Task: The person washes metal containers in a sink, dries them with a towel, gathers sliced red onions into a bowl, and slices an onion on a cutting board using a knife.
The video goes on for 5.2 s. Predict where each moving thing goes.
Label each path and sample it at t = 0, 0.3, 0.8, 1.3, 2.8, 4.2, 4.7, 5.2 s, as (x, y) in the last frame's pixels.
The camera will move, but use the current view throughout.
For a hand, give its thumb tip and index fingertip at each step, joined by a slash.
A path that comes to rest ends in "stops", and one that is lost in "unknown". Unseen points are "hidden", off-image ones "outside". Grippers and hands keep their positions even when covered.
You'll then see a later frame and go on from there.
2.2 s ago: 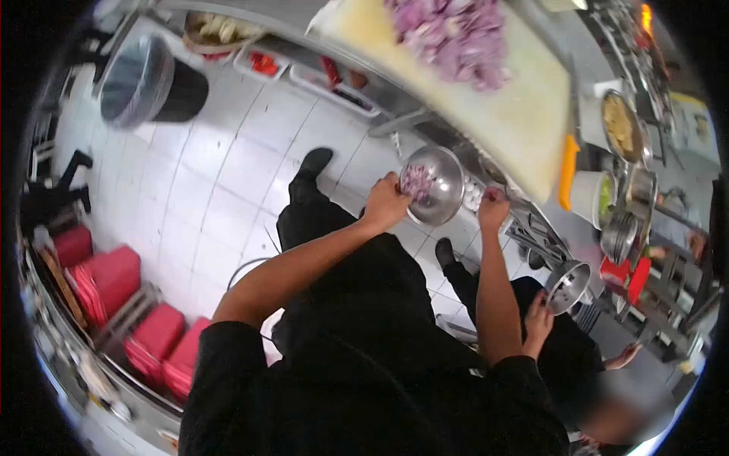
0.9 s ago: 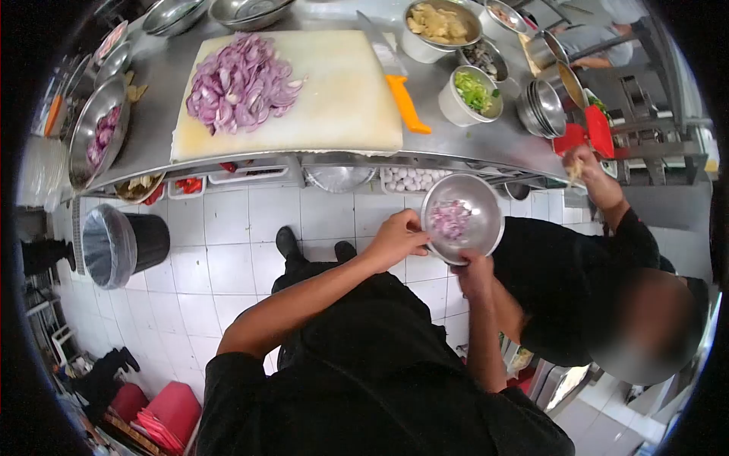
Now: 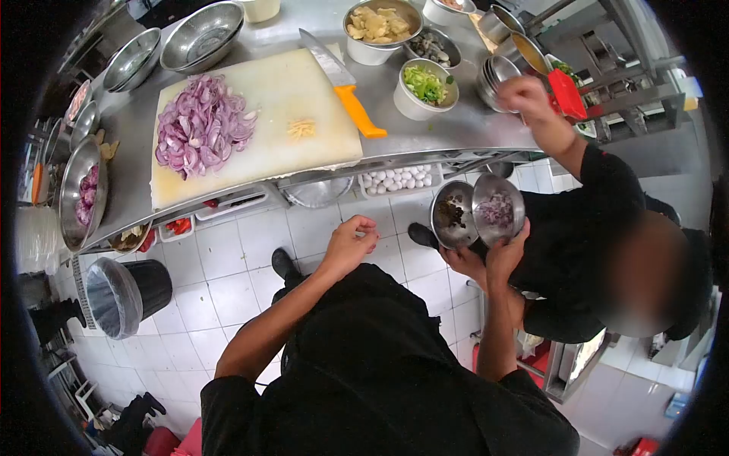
small steel bowl: (498, 210) (478, 219) (511, 204) (528, 192) (517, 67) (420, 8) stops
orange-handled chef's knife: (343, 87) (343, 87) (343, 87) (343, 87) (343, 87) (305, 129) (301, 123) (297, 124)
chopped red onion: (494, 210) (453, 213) (463, 206) (473, 199) (473, 199) (473, 199) hidden hidden
left hand: (375, 232)/(374, 226) (383, 231)/(380, 222) (481, 223)/(489, 211) (513, 222)/(520, 213) (274, 203)/(272, 198) (293, 135)/(296, 127) (292, 135)/(295, 131) (288, 132)/(290, 131)
right hand: (500, 235)/(521, 215) (489, 240)/(512, 212) (521, 233)/(533, 212) (534, 226)/(545, 204) (515, 82)/(508, 84) (300, 143)/(315, 114) (297, 149)/(309, 115) (292, 139)/(306, 105)

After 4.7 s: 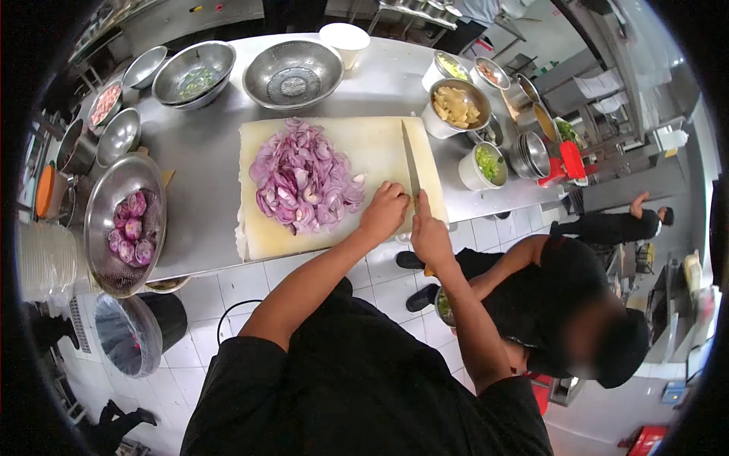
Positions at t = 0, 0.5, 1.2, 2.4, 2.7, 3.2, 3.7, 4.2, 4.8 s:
small steel bowl: (447, 306) (447, 306) (447, 306) (447, 306) (447, 306) (447, 306) (447, 306) (447, 306) (507, 142)
orange-handled chef's knife: (417, 197) (414, 197) (414, 199) (407, 203) (405, 201) (411, 202) (386, 191) (358, 168) (355, 164)
left hand: (406, 205)/(407, 201) (403, 203)/(403, 201) (396, 202)/(399, 199) (388, 207)/(391, 204) (389, 208)/(392, 207) (406, 200)/(400, 191) (417, 179)/(418, 176) (376, 198)/(374, 192) (326, 271)/(323, 268)
right hand: (416, 220)/(426, 192) (413, 211)/(424, 183) (412, 215)/(423, 185) (404, 215)/(417, 186) (401, 212)/(414, 184) (414, 228)/(426, 210) (397, 236)/(408, 220) (373, 183)/(376, 174) (518, 158)/(519, 159)

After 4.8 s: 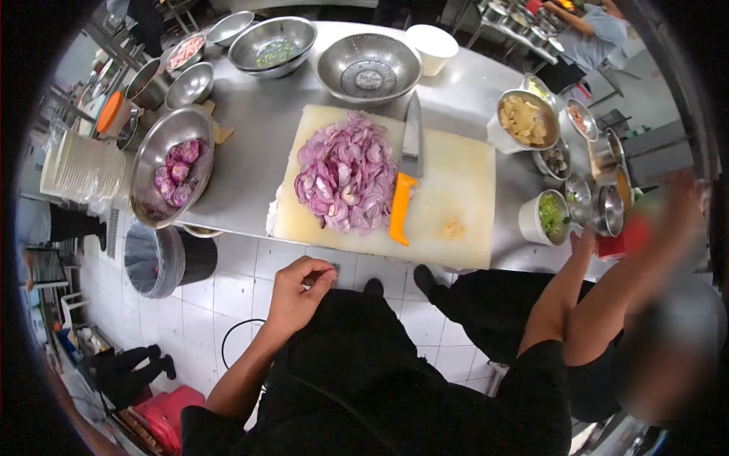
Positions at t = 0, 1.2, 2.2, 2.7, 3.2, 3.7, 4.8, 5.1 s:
small steel bowl: (579, 199) (456, 305) (413, 293) (430, 316) (425, 307) (480, 313) (529, 195) (531, 190)
small pile of cut ginger: (452, 229) (452, 229) (420, 291) (418, 323) (410, 312) (470, 320) (517, 202) (523, 195)
chopped red onion: hidden (445, 290) (412, 279) (424, 306) (418, 296) (475, 300) (530, 195) (530, 198)
left hand: (332, 275)/(331, 271) (414, 288)/(410, 283) (392, 287)/(385, 286) (399, 307)/(393, 304) (398, 300)/(392, 299) (442, 305)/(437, 302) (354, 265)/(361, 269) (319, 245)/(329, 251)
right hand: (586, 221)/(587, 222) (491, 302)/(496, 300) (425, 282)/(427, 279) (464, 232)/(465, 230) (429, 314)/(427, 305) (505, 322)/(505, 321) (536, 219)/(530, 222) (538, 225)/(533, 234)

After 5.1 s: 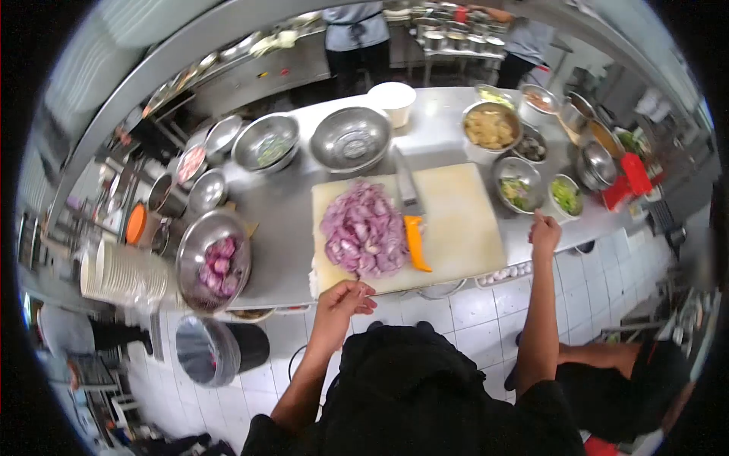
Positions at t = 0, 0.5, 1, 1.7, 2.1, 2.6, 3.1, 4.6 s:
left hand: (358, 287)/(366, 290) (310, 270)/(312, 279) (398, 304)/(382, 312) (631, 291)/(631, 288) (661, 279)/(660, 280) (691, 286)/(692, 287) (692, 269)/(692, 267) (702, 217)/(701, 217)
right hand: (534, 210)/(533, 219) (429, 247)/(429, 237) (567, 287)/(569, 281) (655, 312)/(656, 308) (671, 299)/(673, 295) (640, 349)/(639, 349) (693, 275)/(692, 273) (703, 245)/(703, 244)

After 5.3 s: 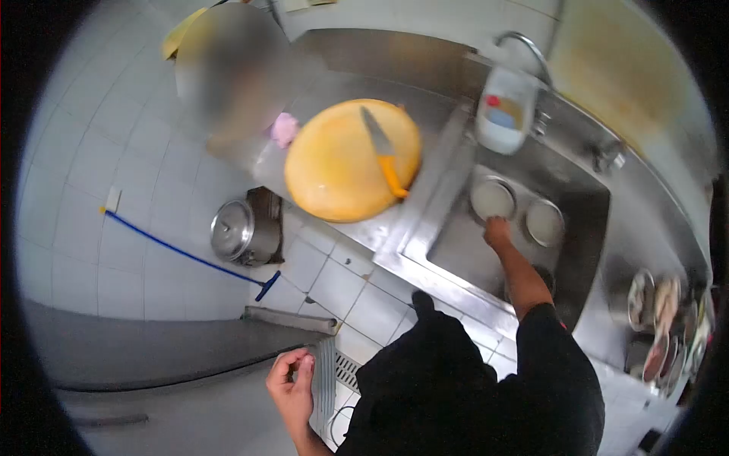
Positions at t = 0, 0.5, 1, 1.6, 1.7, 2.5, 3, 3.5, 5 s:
cylindrical steel container: (493, 199) (491, 203) (492, 234) (504, 244) (518, 239) (488, 224) stops
cylindrical steel container: (543, 223) (543, 223) (543, 223) (543, 223) (543, 223) (543, 224) (535, 249) (549, 227) (531, 215)
blue sponge: (500, 119) (500, 119) (500, 119) (500, 119) (500, 119) (500, 119) (500, 119) (500, 119) (531, 108)
left hand: (310, 360)/(307, 357) (307, 243)/(305, 239) (325, 210)/(327, 207) (471, 230)/(468, 226) (498, 227)/(494, 227) (480, 259)/(476, 257) (478, 253)/(475, 249) (529, 221)/(528, 223) (524, 205)/(521, 208)
right hand: (490, 233)/(490, 227) (484, 232)/(487, 225) (507, 234)/(511, 234) (535, 230)/(528, 230) (539, 223)/(533, 226) (530, 242)/(531, 240) (531, 231)/(533, 231) (570, 183)/(569, 180) (537, 114)/(539, 103)

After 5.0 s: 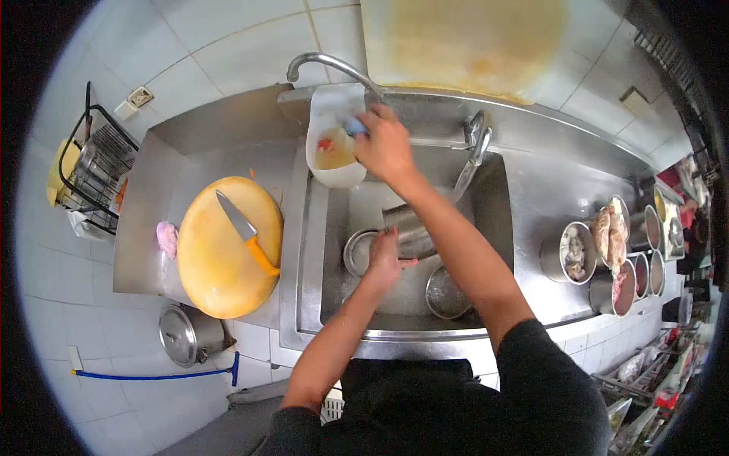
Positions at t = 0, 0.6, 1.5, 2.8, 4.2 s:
cylindrical steel container: (410, 231) (437, 245) (418, 226) (439, 259) (442, 226)
blue sponge: (357, 127) (405, 171) (453, 222) (425, 214) (443, 208)
left hand: (396, 229)/(397, 228) (415, 235)/(419, 237) (409, 247)/(392, 238) (416, 241)/(418, 238) (441, 242)/(439, 235)
right hand: (360, 136)/(361, 120) (456, 212)/(440, 222) (446, 221)/(457, 223) (424, 244)/(427, 222) (439, 223)/(447, 212)

